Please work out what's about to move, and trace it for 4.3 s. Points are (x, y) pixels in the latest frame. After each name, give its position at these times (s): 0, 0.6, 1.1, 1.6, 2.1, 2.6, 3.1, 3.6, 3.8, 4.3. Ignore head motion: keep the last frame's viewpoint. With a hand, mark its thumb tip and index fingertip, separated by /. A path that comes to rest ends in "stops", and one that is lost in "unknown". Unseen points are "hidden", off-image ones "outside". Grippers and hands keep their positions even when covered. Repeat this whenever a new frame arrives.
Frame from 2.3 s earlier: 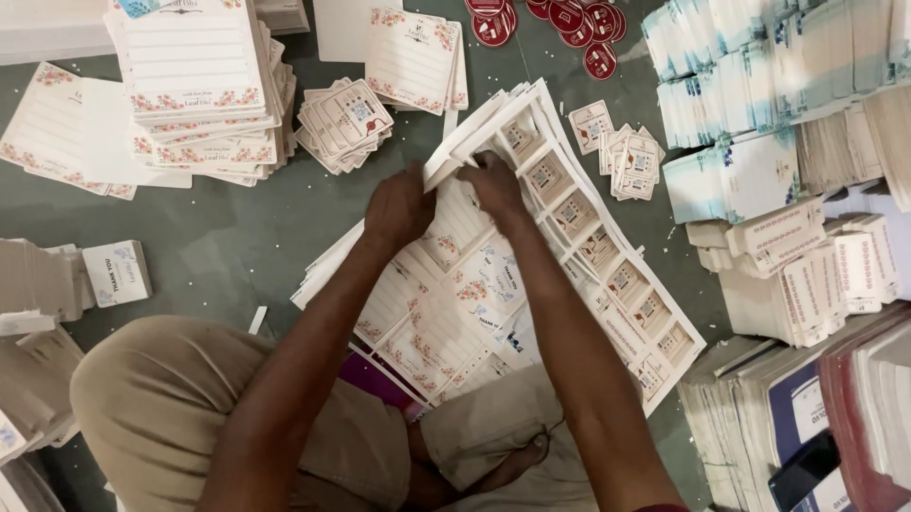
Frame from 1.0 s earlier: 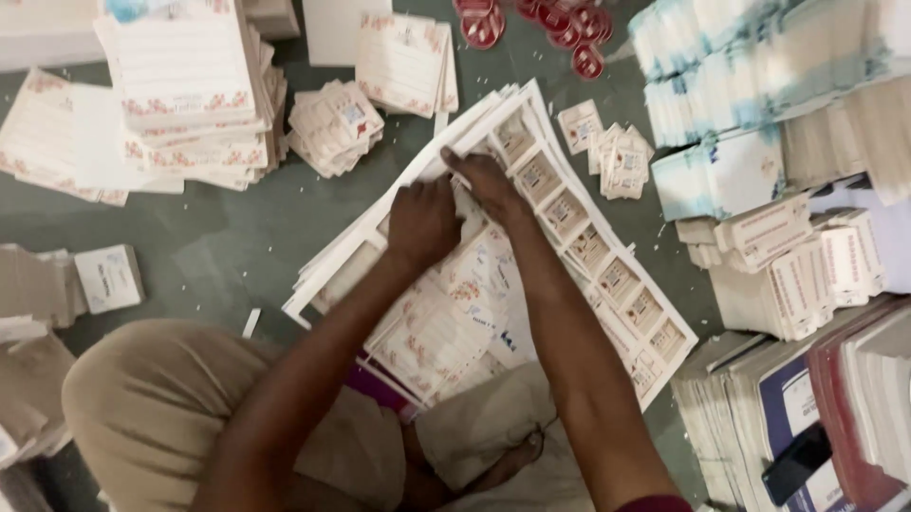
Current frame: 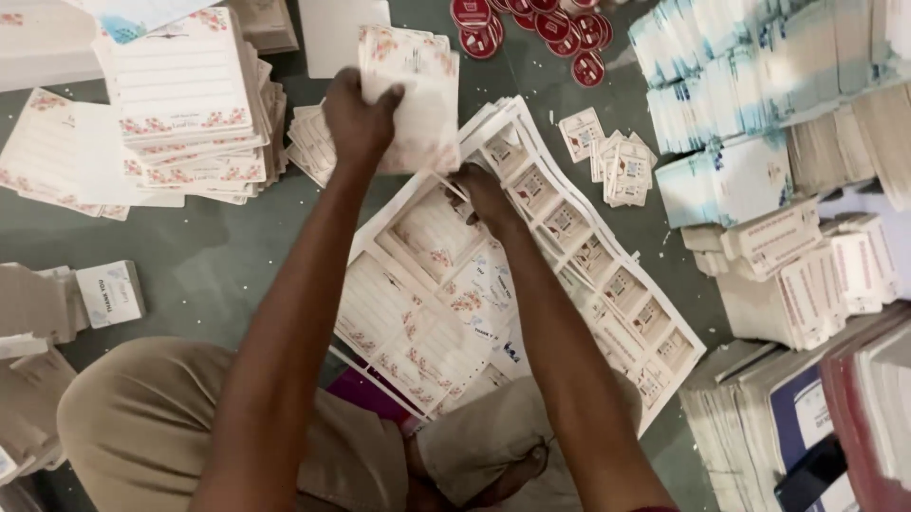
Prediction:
bunch of pink floral lined cards: (410, 100) (399, 73) stops
bunch of pink floral lined cards: (434, 232) (434, 232) (434, 232) (441, 241) (441, 238) (440, 233) (454, 208) (403, 258) (440, 273) (460, 109)
left hand: (401, 88)/(377, 86) (412, 217)/(393, 192) (411, 204)/(402, 187) (430, 201)/(409, 178) (437, 215)/(414, 205) (467, 207)/(451, 185) (450, 209)/(432, 200) (395, 250)/(372, 226) (421, 264)/(396, 228) (418, 239)/(401, 222)
right hand: (454, 174)/(451, 181) (450, 196)/(456, 167) (450, 198)/(449, 182) (426, 176)/(438, 175) (430, 173)/(440, 173) (446, 168)/(447, 186) (445, 167)/(440, 182) (467, 191)/(480, 166) (454, 290)/(470, 252) (495, 104)/(515, 82)

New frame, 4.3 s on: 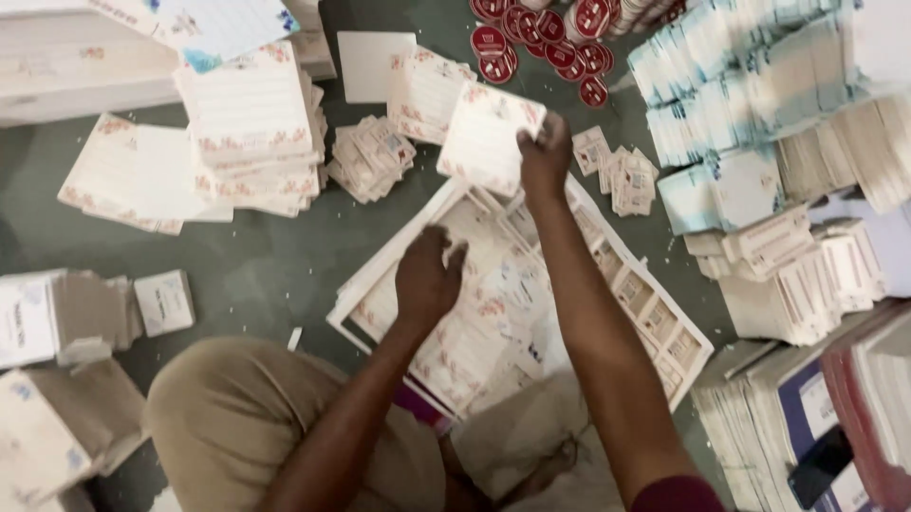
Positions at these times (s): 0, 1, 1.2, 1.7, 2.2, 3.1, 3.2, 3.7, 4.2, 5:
bunch of pink floral lined cards: (491, 137) (437, 104) stops
bunch of small white thank-you cards: hidden (525, 290) (524, 282) (519, 278) (557, 311) (378, 248) (300, 254) (169, 298) stops
bunch of small white thank-you cards: hidden hidden hidden hidden hidden hidden hidden hidden (539, 354) (562, 348)
left hand: (463, 248)/(446, 234) (498, 311)/(498, 280) (501, 317)/(494, 279) (498, 319)/(494, 278) (536, 344)/(517, 272) (375, 302)/(321, 258) (352, 323)/(264, 290) (331, 256)/(296, 232) (517, 350)/(512, 306) (517, 381)/(511, 321)
right hand: (520, 132)/(537, 113) (570, 320)/(581, 311) (522, 297)/(547, 272) (520, 295)/(544, 265) (553, 308)/(555, 284) (390, 269)/(373, 256) (309, 267)/(303, 260) (243, 280)/(241, 264) (609, 324)/(618, 316) (554, 353)/(574, 329)

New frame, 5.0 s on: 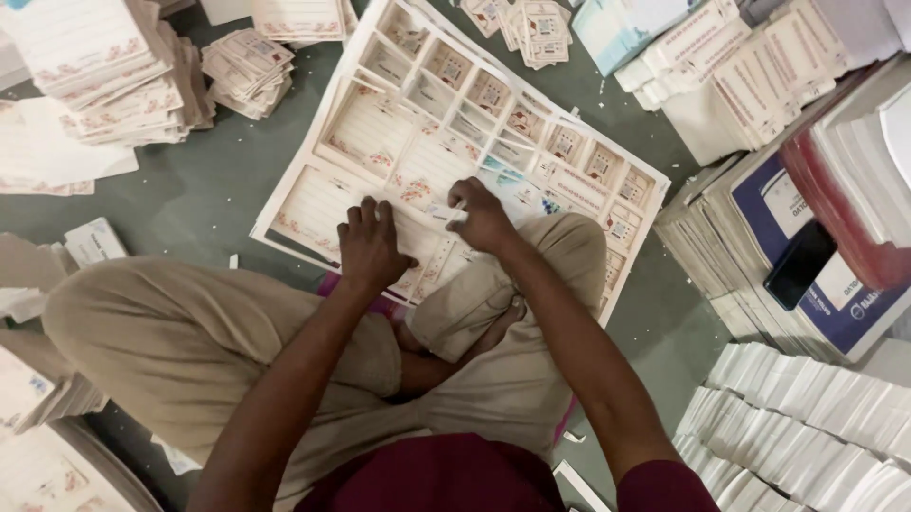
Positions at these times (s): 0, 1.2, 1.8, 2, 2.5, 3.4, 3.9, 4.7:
stack of large die-cut printed sheets: (455, 174) (455, 174) (455, 174) (455, 174) (455, 174) (456, 194) stops
bunch of small white thank-you cards: (436, 216) (72, 275) (94, 264) stops
left hand: (414, 263)/(383, 206) (105, 207)/(58, 197) (387, 193)/(364, 162) (419, 171)/(409, 142) (414, 147)/(406, 151) (419, 151)/(411, 154) (447, 174)/(413, 148) (447, 179)/(415, 166)
right hand: (449, 229)/(456, 200) (125, 264)/(135, 259) (465, 160)/(470, 147) (466, 164)/(477, 134) (437, 153)/(453, 134) (423, 154)/(458, 150) (434, 144)/(454, 141) (441, 140)/(454, 149)

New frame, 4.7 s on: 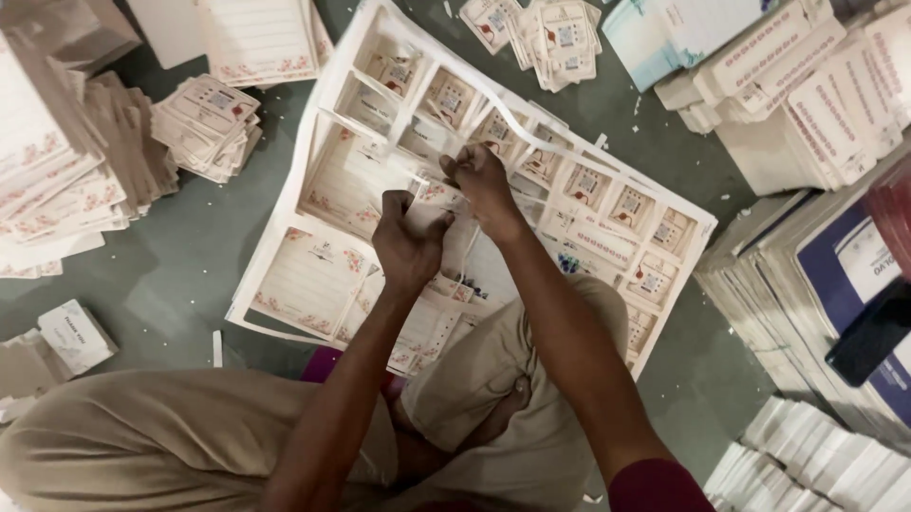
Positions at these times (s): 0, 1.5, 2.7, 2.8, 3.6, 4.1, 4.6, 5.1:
stack of large die-cut printed sheets: (467, 210) (471, 215) (462, 219) (462, 219) (437, 213) (452, 224) (451, 216) (439, 212)
bunch of pink floral lined cards: (431, 213) (426, 265) (500, 213) (497, 241) (434, 219) (435, 225) (442, 220) (481, 163)
left hand: (450, 218)/(412, 202) (423, 266)/(404, 248) (412, 198)/(399, 201) (419, 199)/(400, 197) (414, 178)/(415, 199) (419, 203)/(413, 184) (420, 197)/(403, 201) (413, 186)/(401, 199)
right hand: (445, 157)/(461, 165) (437, 196)/(458, 169) (503, 213)/(508, 192) (507, 232)/(513, 215) (446, 220)/(440, 174) (440, 228)/(430, 166) (446, 222)/(438, 175) (490, 160)/(479, 160)

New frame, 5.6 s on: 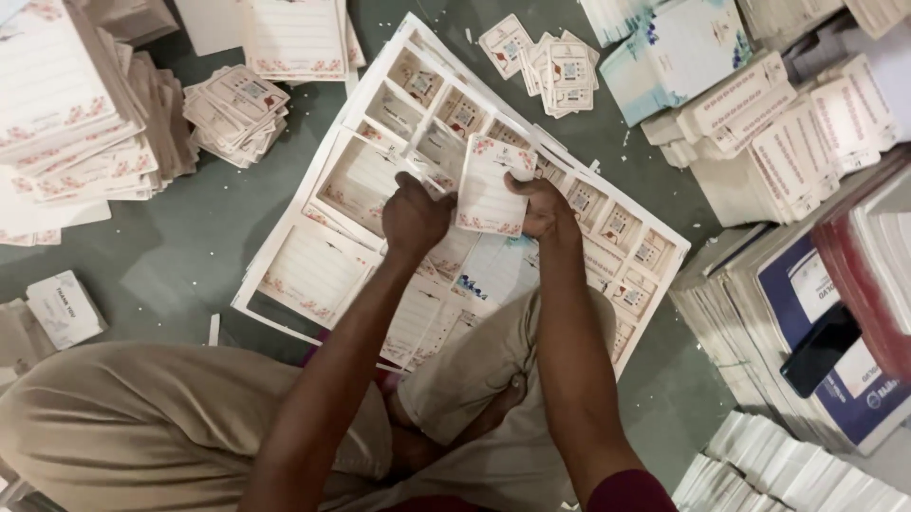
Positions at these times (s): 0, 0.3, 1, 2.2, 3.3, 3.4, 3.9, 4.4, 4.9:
bunch of pink floral lined cards: (495, 186) (503, 184) (512, 180) (601, 206) (441, 276) (434, 267) outside (278, 13) (278, 13)
left hand: (456, 198)/(410, 187) (439, 211)/(431, 204) (452, 226)/(436, 195) (420, 156)/(430, 192) (431, 284)/(400, 263) (427, 273)/(398, 253) (337, 199)/(332, 205) (385, 238)/(368, 218) (419, 191)/(408, 184)
right hand: (509, 175)/(496, 167) (511, 175)/(501, 165) (523, 171)/(512, 155) (600, 219)/(627, 193) (461, 274)/(468, 246) (462, 268)/(465, 242) outside (463, 141)/(475, 127) (442, 193)/(461, 147)

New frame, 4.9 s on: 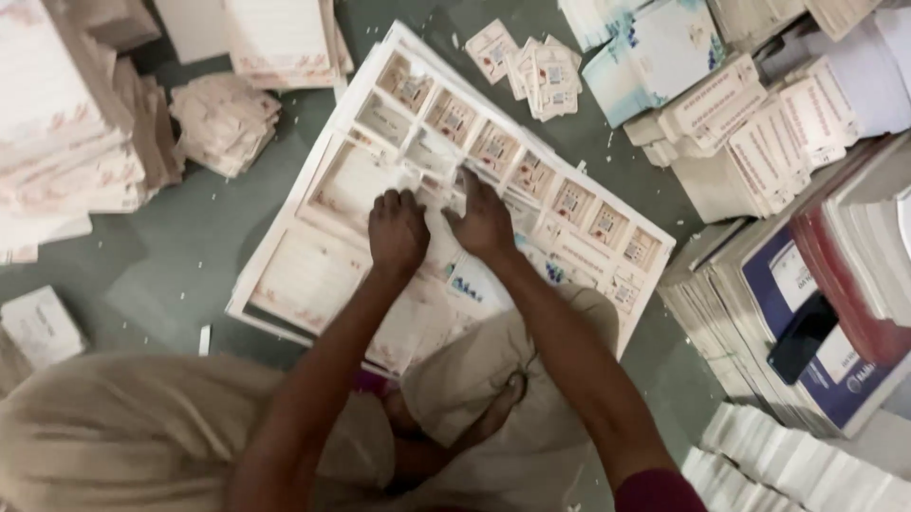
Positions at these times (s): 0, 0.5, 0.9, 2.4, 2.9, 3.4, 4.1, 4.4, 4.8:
stack of large die-cut printed sheets: (448, 228) (452, 239) (451, 233) (459, 244) (456, 243) (451, 249) (451, 248) (454, 243) (449, 240)
bunch of pink floral lined cards: hidden (436, 245) (436, 245) (440, 229) (394, 237) (244, 29) (255, 53) stops
left hand: (423, 207)/(412, 200) (416, 203)/(407, 210) (415, 200)/(408, 202) (449, 235)/(423, 228) (393, 244)/(373, 248) (235, 24)/outside (408, 211)/(388, 211) (409, 211)/(396, 210) (410, 205)/(398, 211)
right hand: (445, 208)/(461, 164) (438, 202)/(472, 162) (429, 191)/(467, 173) (434, 187)/(433, 197) (439, 188)/(438, 204) (429, 194)/(442, 176) (436, 226)/(449, 203) (437, 216)/(439, 201) (437, 206)/(445, 196)

